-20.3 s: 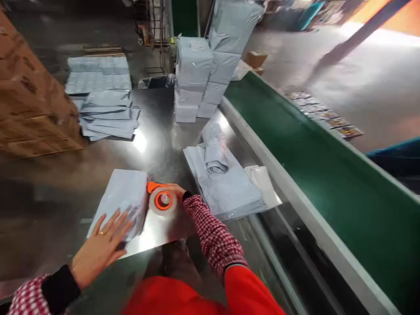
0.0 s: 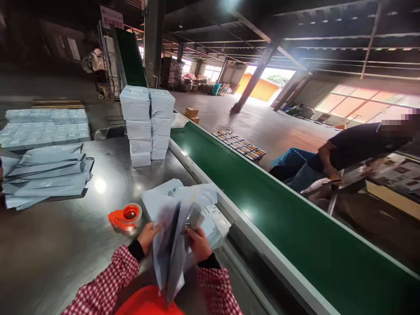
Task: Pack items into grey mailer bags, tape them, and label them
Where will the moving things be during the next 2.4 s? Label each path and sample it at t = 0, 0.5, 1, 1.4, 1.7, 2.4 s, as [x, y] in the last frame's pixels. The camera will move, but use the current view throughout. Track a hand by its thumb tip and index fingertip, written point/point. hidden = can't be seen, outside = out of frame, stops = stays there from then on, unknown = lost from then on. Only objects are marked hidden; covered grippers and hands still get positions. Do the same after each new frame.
tied roll of grey mailer bags: [198, 195] [198, 195] [200, 190] [195, 176] [198, 191] [197, 199]
empty grey mailer bag: [172, 247] [178, 243] [180, 225] [181, 215] [183, 219] [189, 226]
left hand: [165, 221]/[166, 224] [161, 210]/[154, 211] unknown
right hand: [185, 224]/[178, 225] [224, 247]/[219, 243] [178, 197]/[176, 197] [198, 180]/[191, 178] [195, 197]/[188, 188] [170, 241]/[166, 225]

